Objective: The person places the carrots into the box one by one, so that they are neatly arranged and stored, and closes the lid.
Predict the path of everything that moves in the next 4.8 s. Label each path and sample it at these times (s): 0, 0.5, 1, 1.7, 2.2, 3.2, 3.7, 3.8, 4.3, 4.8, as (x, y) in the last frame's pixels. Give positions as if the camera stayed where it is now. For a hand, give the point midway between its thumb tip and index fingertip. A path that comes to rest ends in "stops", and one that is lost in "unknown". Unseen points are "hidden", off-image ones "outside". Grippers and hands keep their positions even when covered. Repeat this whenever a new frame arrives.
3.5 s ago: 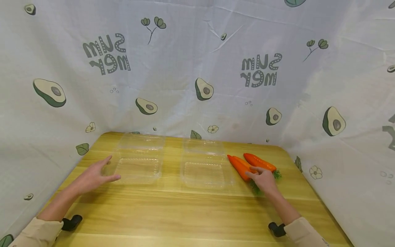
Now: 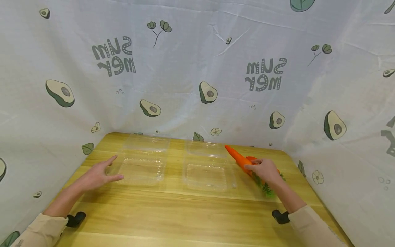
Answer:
dark orange carrot: (239, 159) (227, 152) (213, 146) (190, 143) (175, 144) (149, 151) (143, 154) (142, 155) (142, 159) (143, 161)
right hand: (255, 166) (243, 158) (230, 153) (207, 148) (192, 148) (166, 153) (159, 155) (158, 155) (157, 159) (162, 163)

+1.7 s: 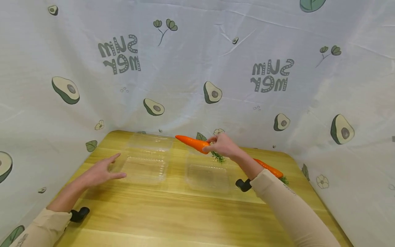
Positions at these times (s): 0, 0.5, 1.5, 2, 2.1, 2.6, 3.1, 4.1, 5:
dark orange carrot: (194, 143) (179, 144) (152, 150) (146, 153) (145, 154) (145, 158) (145, 160) stops
right hand: (211, 148) (196, 148) (169, 152) (162, 154) (161, 154) (160, 159) (165, 163) (165, 155) (192, 151)

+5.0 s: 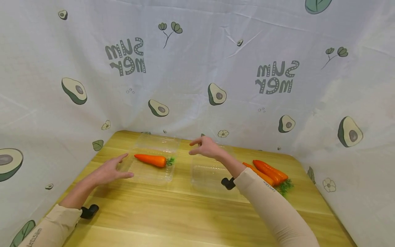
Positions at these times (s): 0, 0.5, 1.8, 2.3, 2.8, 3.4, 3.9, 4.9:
right hand: (195, 150) (213, 155) (263, 170) (270, 175) (274, 179) (276, 183) stops

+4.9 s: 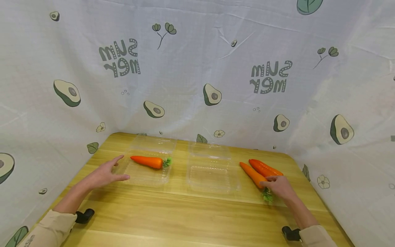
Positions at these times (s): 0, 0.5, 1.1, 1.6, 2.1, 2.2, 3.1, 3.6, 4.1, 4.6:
light orange carrot: (254, 175) (253, 172) (251, 166) (243, 162) (232, 158) (230, 157) (206, 152) (194, 150) (176, 149) (158, 154)
right hand: (270, 182) (272, 178) (269, 173) (261, 169) (248, 164) (246, 164) (224, 157) (211, 153) (192, 152) (175, 156)

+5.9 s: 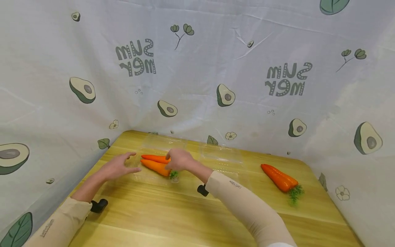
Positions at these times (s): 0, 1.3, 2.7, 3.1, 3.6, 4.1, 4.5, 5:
left hand: (145, 161) (150, 146) (143, 131) (139, 135) (136, 148) (133, 163) (134, 165) (132, 175)
right hand: (172, 167) (191, 149) (190, 145) (189, 149) (188, 158) (189, 166) (189, 176) (185, 183)

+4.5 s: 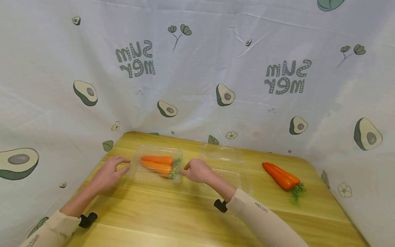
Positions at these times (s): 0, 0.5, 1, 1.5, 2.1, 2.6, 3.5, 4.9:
left hand: (135, 165) (133, 175) (135, 175) (135, 172) (140, 155) (186, 170) (210, 175) (210, 175)
right hand: (189, 176) (186, 183) (187, 181) (186, 178) (198, 169) (230, 165) (270, 170) (297, 183)

